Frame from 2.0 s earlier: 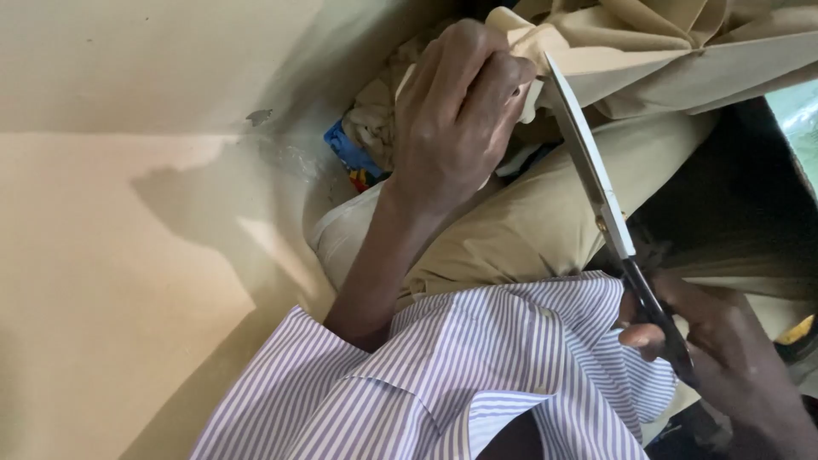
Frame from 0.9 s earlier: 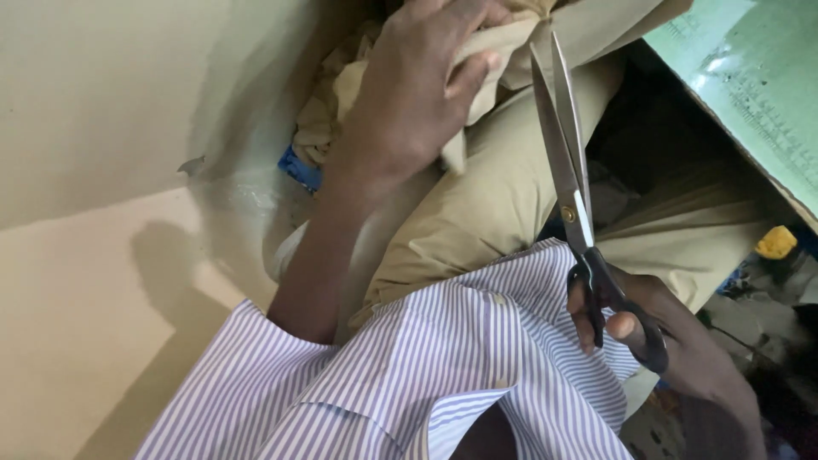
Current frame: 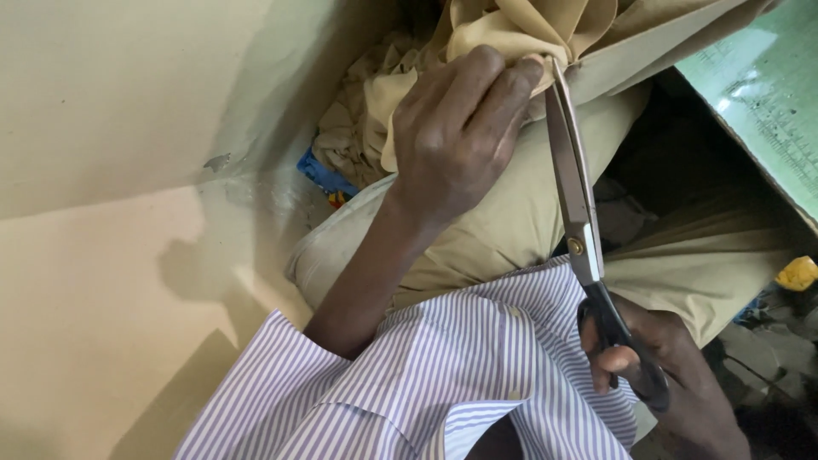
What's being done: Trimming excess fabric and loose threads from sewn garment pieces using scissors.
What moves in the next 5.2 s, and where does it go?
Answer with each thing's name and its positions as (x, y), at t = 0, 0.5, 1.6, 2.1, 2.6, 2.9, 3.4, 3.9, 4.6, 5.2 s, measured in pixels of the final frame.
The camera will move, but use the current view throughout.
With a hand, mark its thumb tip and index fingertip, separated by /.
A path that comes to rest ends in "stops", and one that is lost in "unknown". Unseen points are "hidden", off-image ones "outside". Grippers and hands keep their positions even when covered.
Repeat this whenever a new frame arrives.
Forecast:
black-handled tailor's scissors: (582, 247) (603, 262) (610, 242) (652, 258) (647, 238) (648, 239) (661, 246) (693, 199) (725, 194) outside
beige sewn garment fabric: (550, 45) (574, 49) (537, 53) (609, 73) (649, 33) (646, 14) (672, 24) outside outside outside
left hand: (534, 62)/(533, 68) (535, 82)/(584, 6) (491, 62)/(482, 98) (595, 93)/(599, 61) (633, 40)/(651, 24) (646, 48)/(643, 68) (649, 6)/(673, 0) outside outside outside
right hand: (603, 351)/(587, 363) (656, 366)/(598, 373) (635, 345)/(635, 354) (689, 365)/(643, 376) (696, 356)/(612, 346) (687, 355)/(618, 348) (682, 348)/(647, 373) (711, 313)/(660, 305) (734, 301)/(731, 321) outside/(769, 337)

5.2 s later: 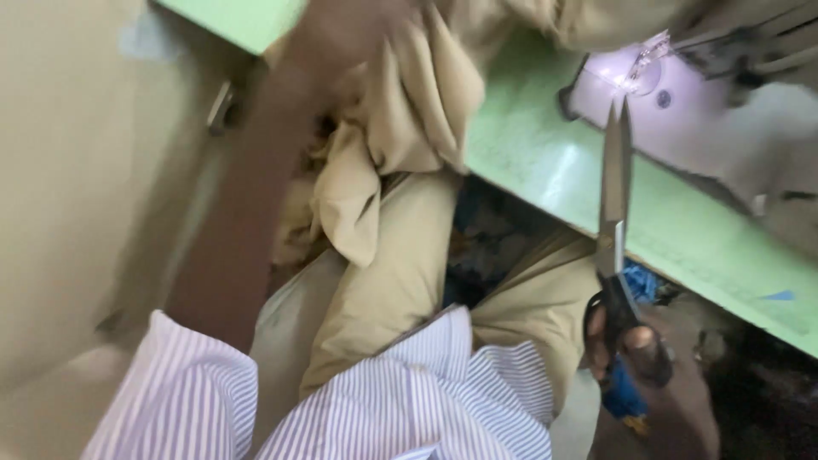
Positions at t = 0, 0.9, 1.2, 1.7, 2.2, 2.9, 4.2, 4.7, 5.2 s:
black-handled tailor's scissors: (611, 249) (554, 273) (421, 319) (356, 320) (354, 339) (364, 338) (444, 285) (470, 281) (473, 299)
beige sewn garment fabric: (415, 102) (309, 192) (345, 182) (336, 187) (312, 183) (316, 193) (317, 180) (344, 174) (386, 167)
left hand: (462, 67)/(456, 46) outside/(61, 224) (249, 223)/(241, 217) (272, 211)/(250, 208) (263, 221)/(259, 227) (271, 223)/(266, 233) (253, 191)/(270, 205) (312, 186)/(279, 167) (333, 175)/(312, 182)
right hand: (641, 332)/(589, 333) (585, 382)/(541, 366) (458, 418)/(449, 416) (394, 411)/(392, 411) (376, 440)/(375, 431) (366, 427)/(404, 450) (476, 382)/(493, 372) (503, 365)/(521, 366) (505, 391)/(490, 392)

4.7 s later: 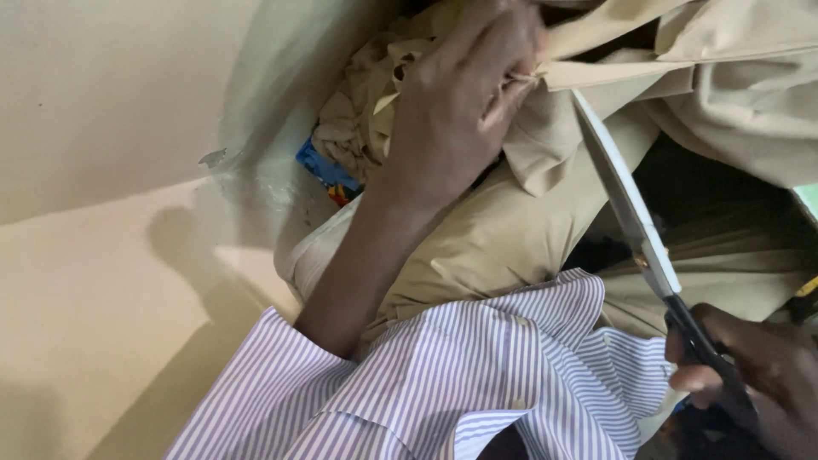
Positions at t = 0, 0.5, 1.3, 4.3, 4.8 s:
black-handled tailor's scissors: (652, 257) (662, 282) (642, 273) (771, 205) hidden
beige sewn garment fabric: (613, 74) (734, 83) (753, 77) (668, 58) (547, 50)
left hand: (537, 77)/(539, 36) (631, 71)/(594, 73) (669, 85)/(659, 95) (500, 137)/(474, 114) (359, 121)/(375, 102)
right hand: (670, 366)/(678, 370) (686, 402)/(634, 384) (677, 380)/(608, 381) (710, 278)/(783, 291) unknown

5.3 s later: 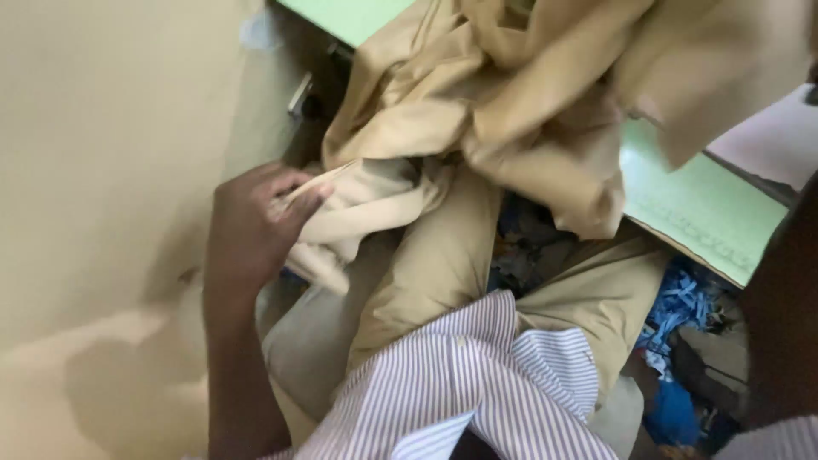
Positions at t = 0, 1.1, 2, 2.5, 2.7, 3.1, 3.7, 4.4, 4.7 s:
black-handled tailor's scissors: hidden (435, 282) (401, 293) (418, 298) (420, 298) (501, 264) (469, 277) (450, 275) (455, 261)
beige sewn garment fabric: (511, 96) (381, 181) (381, 165) (380, 163) (387, 162) (368, 169) (447, 165) (411, 173) (420, 174)
left hand: (328, 187)/(318, 196) (321, 203)/(336, 204) (320, 194)/(319, 200) (321, 192)/(324, 197) (325, 193)/(315, 193) (321, 187)/(338, 175) (349, 203)/(335, 184) (341, 191)/(345, 178) (352, 198)/(338, 196)
right hand: outside (470, 343)/(472, 361) (429, 360)/(438, 385) (435, 370)/(462, 391) (444, 368)/(466, 394) (518, 353)/(503, 350) (487, 354)/(500, 369) (467, 343)/(484, 366) (475, 335)/(489, 352)

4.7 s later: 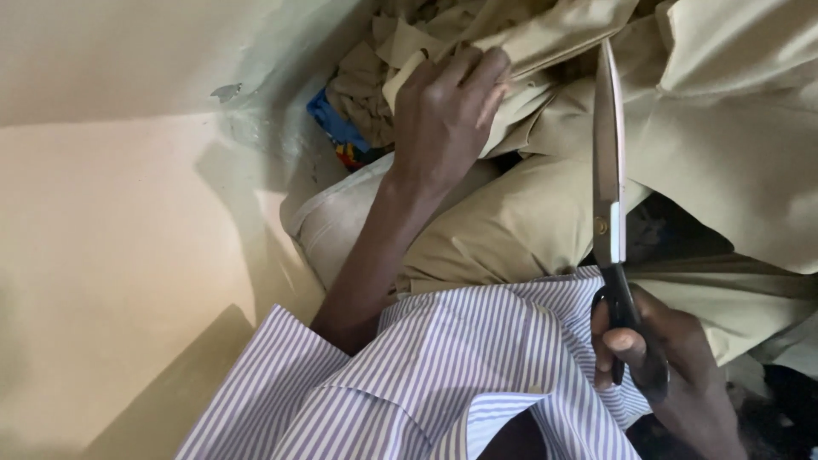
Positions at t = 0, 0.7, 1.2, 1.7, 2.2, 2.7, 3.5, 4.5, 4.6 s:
black-handled tailor's scissors: (608, 226) (608, 156) (598, 212) (592, 195) (613, 198) (646, 239) (608, 245) (655, 287) (732, 300)
beige sewn garment fabric: (633, 89) (650, 96) (613, 81) (566, 84) (575, 87) (729, 94) (735, 102) outside outside
left hand: (501, 80)/(497, 74) (531, 97)/(543, 86) (476, 55)/(477, 59) (465, 55)/(461, 82) (465, 44)/(466, 63) (541, 64)/(535, 58) (599, 65)/(598, 61) (706, 49)/(695, 16) (667, 52)/(662, 58)
right hand: (607, 331)/(594, 342) (701, 231)/(632, 275) (624, 319)/(603, 319) (617, 304)/(622, 286) (639, 309)/(652, 294) (658, 353)/(627, 347) (639, 363)/(580, 350) (672, 417)/(607, 388) (731, 435)/(648, 392)

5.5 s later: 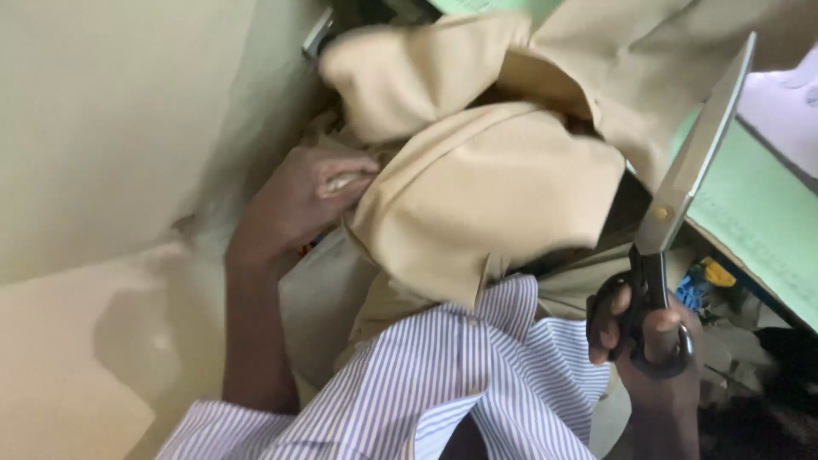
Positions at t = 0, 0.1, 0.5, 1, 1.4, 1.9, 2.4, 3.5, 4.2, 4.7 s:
black-handled tailor's scissors: (665, 212) (628, 213) (446, 280) (453, 255) (449, 256) (456, 251) (477, 256) (469, 265) (485, 269) (478, 241)
beige sewn garment fabric: (511, 147) (505, 150) (445, 162) (385, 157) (381, 153) (366, 160) (388, 156) (447, 148) (441, 142) (469, 141)
left hand: (379, 187)/(383, 170) (386, 186)/(389, 180) (340, 176)/(317, 168) (300, 176)/(284, 164) (299, 161)/(296, 174) (280, 165)/(287, 179) (323, 164)/(297, 170) (350, 140)/(367, 167) (375, 138)/(366, 148) (380, 127)/(364, 90)
right hand: (666, 319)/(611, 309) (633, 311)/(588, 306) (488, 366)/(484, 371) (497, 335)/(489, 323) (488, 348)/(500, 342) (497, 350)/(504, 327) (514, 341)/(537, 345) (512, 346)/(506, 369) (507, 355)/(521, 373) (517, 326)/(515, 333)

